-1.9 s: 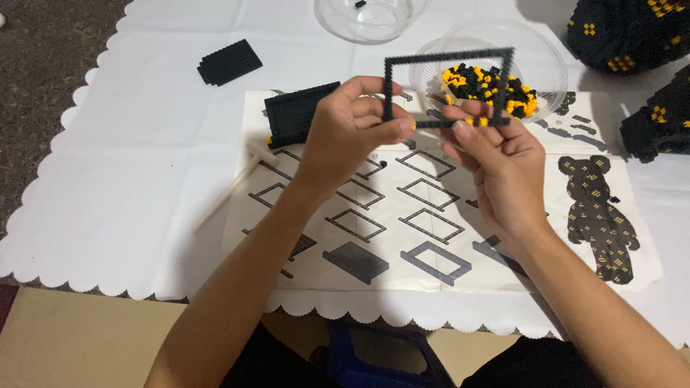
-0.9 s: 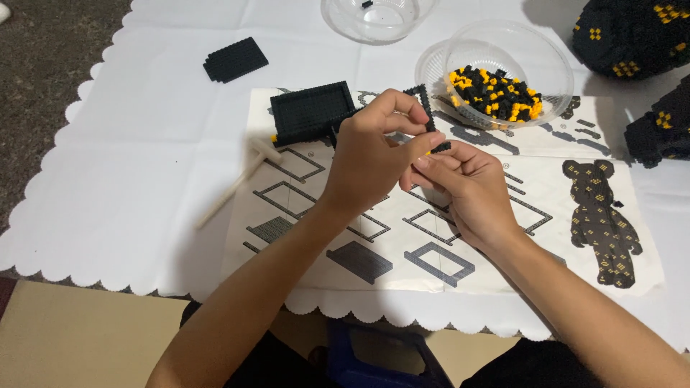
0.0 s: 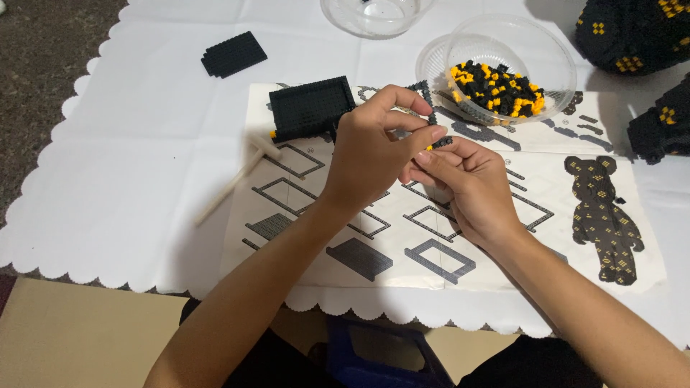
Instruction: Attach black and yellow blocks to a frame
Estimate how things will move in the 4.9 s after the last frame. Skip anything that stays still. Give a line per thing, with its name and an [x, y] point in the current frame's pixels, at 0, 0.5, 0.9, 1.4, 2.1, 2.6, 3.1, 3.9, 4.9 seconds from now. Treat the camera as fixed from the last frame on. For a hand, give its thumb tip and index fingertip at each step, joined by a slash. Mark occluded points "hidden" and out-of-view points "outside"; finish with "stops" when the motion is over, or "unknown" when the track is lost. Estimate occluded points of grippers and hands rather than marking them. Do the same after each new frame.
black and yellow rectangular block frame: [392, 121] [390, 121] [392, 124] [365, 152] [336, 203] [334, 204] [340, 194] stops
small cream mallet: [237, 178] [237, 178] [237, 178] [237, 178] [219, 171] [333, 238] [301, 213] [268, 234] [356, 225]
left hand: [442, 131]/[424, 124] [441, 129]/[423, 121] [443, 134]/[416, 129] [394, 168]/[393, 158] [218, 177]/[219, 169] [343, 229]/[364, 209] [284, 222]/[311, 181] [259, 258]/[287, 202] [327, 247]/[371, 192]
right hand: [418, 157]/[419, 159] [424, 155]/[422, 152] [426, 157]/[422, 151] [401, 169]/[397, 175] [382, 233]/[363, 181] [380, 233]/[361, 178] [389, 221]/[368, 172] stops

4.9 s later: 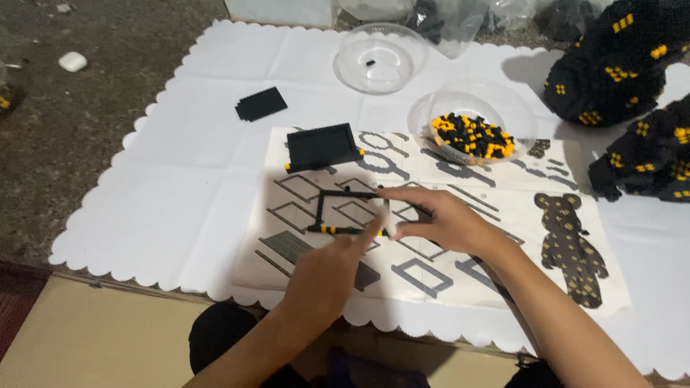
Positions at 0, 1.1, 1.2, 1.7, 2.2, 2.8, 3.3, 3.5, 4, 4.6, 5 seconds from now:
black and yellow rectangular block frame: [353, 212] [354, 215] [354, 214] [354, 218] [331, 142] [320, 133] stops
small cream mallet: [368, 233] [251, 196] [257, 189] [231, 211] stops
left hand: [342, 258]/[381, 212] [235, 213]/[253, 195] [249, 205]/[263, 189] [332, 207]/[341, 193] [310, 126]/[316, 121] [350, 155]/[348, 150] [350, 160]/[355, 154] [346, 157]/[353, 147] [394, 189]/[403, 166] [384, 155]/[386, 141] [379, 148]/[375, 128]
right hand: [395, 235]/[378, 193] [389, 243]/[379, 187] [391, 236]/[381, 182] [395, 240]/[389, 182] [397, 206]/[388, 182] [397, 203]/[386, 193] [412, 187]/[404, 182] [420, 179]/[418, 171] [402, 183]/[392, 185] [454, 151]/[459, 142] [444, 164]/[442, 160]

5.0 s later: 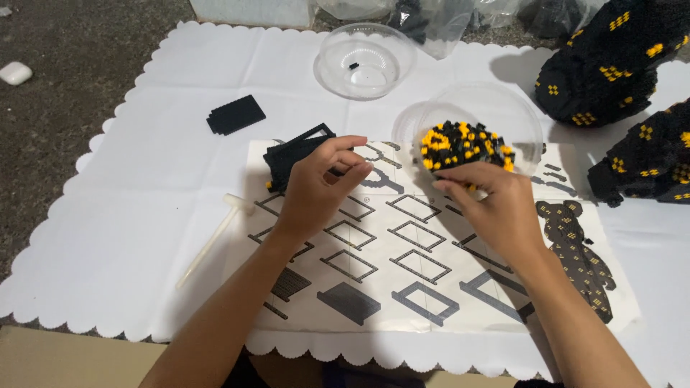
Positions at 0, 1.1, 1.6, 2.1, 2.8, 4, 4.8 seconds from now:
left hand: [371, 166]/[365, 143] [362, 161]/[361, 143] [362, 161]/[363, 142] [385, 178]/[386, 159] [363, 155]/[366, 153] [362, 151]/[363, 148] [355, 153]/[360, 155]
right hand: [441, 180]/[439, 175] [486, 139]/[474, 132] [497, 136]/[469, 126] [387, 177]/[392, 147] [479, 170]/[470, 149] [447, 160]/[444, 152] [463, 145]/[461, 143]

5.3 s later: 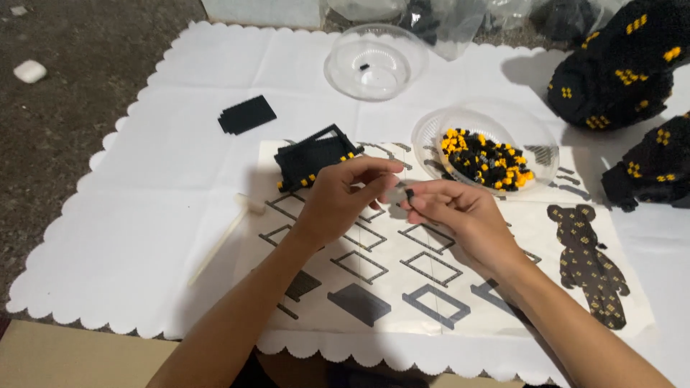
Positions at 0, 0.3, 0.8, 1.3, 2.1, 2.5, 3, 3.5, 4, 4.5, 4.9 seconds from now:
tiny black block: [410, 194] [403, 197] [403, 199] stops
left hand: [392, 179]/[398, 170] [395, 186]/[399, 177] [399, 189]/[402, 184] [398, 189]/[403, 185] [398, 186]/[402, 185] [398, 189]/[401, 184] [397, 191]/[402, 194] [399, 195]/[403, 195] [397, 192]/[403, 181] stops
right hand: [415, 205]/[406, 192] [409, 209]/[405, 197] [408, 211]/[403, 202] [405, 211]/[400, 203] [406, 213]/[399, 202] [406, 214]/[399, 203] [401, 216]/[397, 208] stops

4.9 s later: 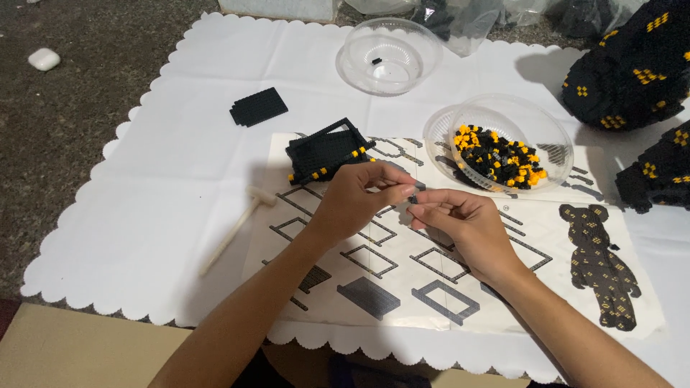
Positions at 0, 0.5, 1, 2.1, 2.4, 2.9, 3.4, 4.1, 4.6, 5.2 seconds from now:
tiny black block: [420, 185] [420, 186] [413, 186] [407, 181] [429, 212] [458, 210] [457, 212] [459, 213] [459, 214] [420, 155]
left hand: [411, 188]/[414, 179] [411, 190]/[413, 182] [414, 198]/[414, 181] [412, 193]/[418, 168] [433, 217]/[440, 206] [462, 214]/[461, 213] [461, 215]/[460, 215] [461, 217]/[460, 215] [463, 217]/[459, 217] [427, 166]/[436, 143]
right hand: [414, 215]/[411, 202] [413, 212]/[410, 200] [414, 213]/[415, 201] [506, 184]/[516, 140] [501, 185]/[513, 143] [496, 187]/[504, 145] [487, 190]/[480, 176] [492, 192]/[483, 172] [495, 176]/[489, 159] [463, 187]/[443, 173]

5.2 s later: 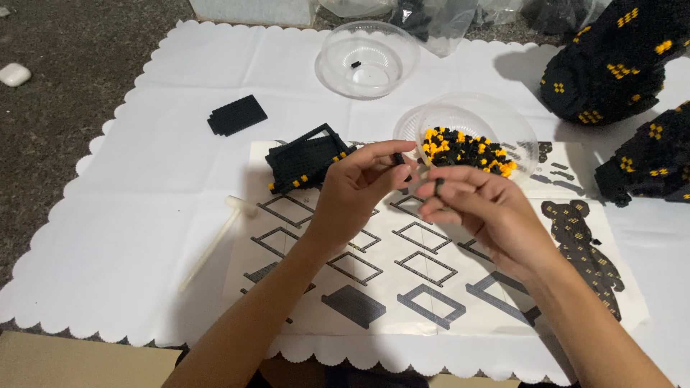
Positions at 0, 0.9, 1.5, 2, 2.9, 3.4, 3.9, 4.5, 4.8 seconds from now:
tiny black block: [398, 160] [407, 173] [407, 175] [406, 175] [407, 176] [406, 175] [406, 175] [421, 180] [428, 181]
tiny black block: [439, 186] [414, 197] [413, 200] [414, 201] [413, 201] [413, 200] [413, 200] hidden hidden
left hand: [405, 171]/[414, 147] [411, 184]/[421, 165] [410, 187]/[421, 168] [414, 188]/[422, 167] [415, 187]/[420, 166] [417, 189]/[420, 165] [417, 191]/[422, 167] [428, 193]/[433, 169] [434, 194]/[439, 168]
right hand: [443, 190]/[424, 176] [421, 213]/[409, 202] [421, 216]/[407, 205] [420, 215]/[409, 207] [420, 216]/[406, 207] [421, 215]/[407, 207] [419, 215]/[406, 206] [427, 210]/[420, 206] [431, 210]/[425, 205]

